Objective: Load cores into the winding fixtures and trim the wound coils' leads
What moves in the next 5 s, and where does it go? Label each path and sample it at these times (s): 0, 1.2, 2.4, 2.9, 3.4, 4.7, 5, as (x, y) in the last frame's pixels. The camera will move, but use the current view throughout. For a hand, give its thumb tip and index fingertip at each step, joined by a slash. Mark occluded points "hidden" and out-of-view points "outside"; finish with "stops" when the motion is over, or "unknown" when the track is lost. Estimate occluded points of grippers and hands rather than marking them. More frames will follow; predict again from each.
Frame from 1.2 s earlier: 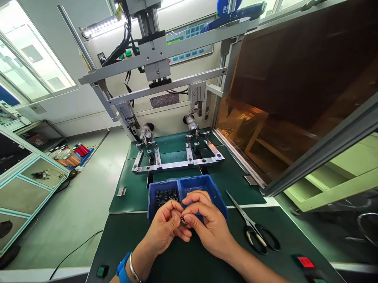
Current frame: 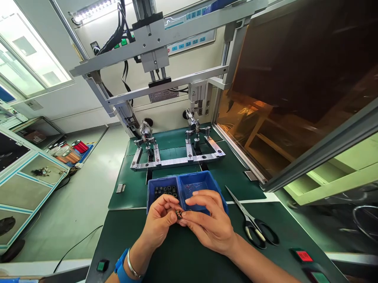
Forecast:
black-handled scissors: (250, 219) (250, 219) (250, 219) (251, 221) (278, 228) (236, 231) (254, 220)
left hand: (176, 214)/(177, 203) (181, 219)/(180, 205) (189, 223)/(190, 225) (182, 211)/(182, 215) (187, 208)/(187, 212) (210, 214)/(202, 217) (158, 227)/(160, 235)
right hand: (188, 212)/(184, 218) (187, 211)/(184, 214) (186, 208)/(184, 212) (256, 230)/(253, 227) (280, 227)/(262, 212) (239, 234)/(228, 230) (262, 228)/(250, 217)

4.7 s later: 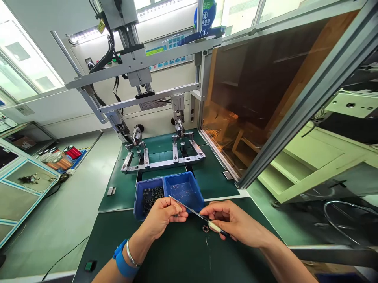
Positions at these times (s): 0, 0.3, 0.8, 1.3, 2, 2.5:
black-handled scissors: (205, 219) (225, 211) stops
small copper-wound coil with long leads: (206, 229) (206, 229) (206, 229) (206, 229) (202, 243) (182, 240)
left hand: (185, 206)/(180, 211) (142, 221)/(144, 229) (123, 226)/(122, 220) (162, 235)/(164, 224) (172, 248)/(176, 252) (178, 245)/(180, 238)
right hand: (207, 221)/(201, 220) (229, 217)/(223, 210) (216, 236)/(206, 220) (207, 238)/(203, 225) (207, 247)/(199, 238) (197, 242)/(188, 237)

